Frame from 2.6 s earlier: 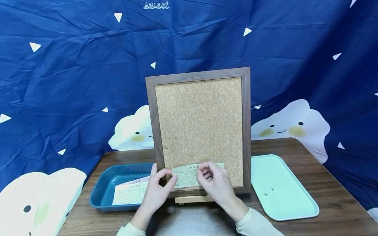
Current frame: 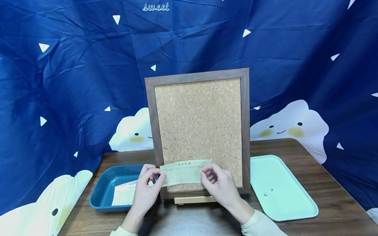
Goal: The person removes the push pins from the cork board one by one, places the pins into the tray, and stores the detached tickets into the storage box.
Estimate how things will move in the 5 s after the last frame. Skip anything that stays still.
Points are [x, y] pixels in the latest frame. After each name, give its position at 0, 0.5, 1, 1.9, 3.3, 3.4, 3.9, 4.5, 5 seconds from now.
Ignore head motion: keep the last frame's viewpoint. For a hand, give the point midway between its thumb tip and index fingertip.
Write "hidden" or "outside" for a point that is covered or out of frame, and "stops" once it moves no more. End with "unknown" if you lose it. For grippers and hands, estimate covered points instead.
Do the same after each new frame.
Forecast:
pale yellow paper ticket: [186, 172] [183, 170] [179, 169] [176, 171] [168, 173] [167, 172] [164, 173] [161, 176] [158, 177]
small clear push pin: [201, 171] [202, 171] [206, 171] [213, 169] [224, 170] [225, 170] [229, 170] [236, 169] [240, 169]
left hand: [170, 174] [167, 174] [163, 174] [159, 175] [152, 178] [152, 178] [148, 178] [144, 178] [141, 178]
right hand: [206, 174] [207, 175] [211, 173] [220, 170] [230, 170] [231, 170] [235, 171] [242, 171] [245, 171]

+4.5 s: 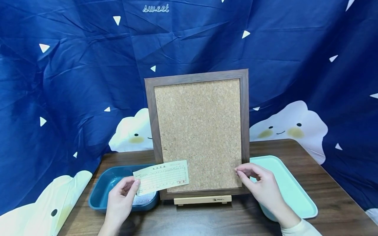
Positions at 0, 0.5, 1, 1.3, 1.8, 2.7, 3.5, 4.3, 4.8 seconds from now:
pale yellow paper ticket: [161, 176] [158, 177] [152, 178] [149, 181] [144, 181] [136, 181] [130, 184] [127, 186] [126, 187]
small clear push pin: [236, 170] [239, 170] [243, 170] [247, 169] [251, 170] [259, 170] [268, 171] [272, 173] [274, 177]
left hand: [144, 179] [140, 179] [134, 179] [131, 181] [125, 181] [117, 182] [110, 184] [107, 186] [106, 187]
right hand: [241, 171] [245, 171] [249, 171] [252, 171] [257, 171] [266, 171] [275, 173] [278, 175] [280, 178]

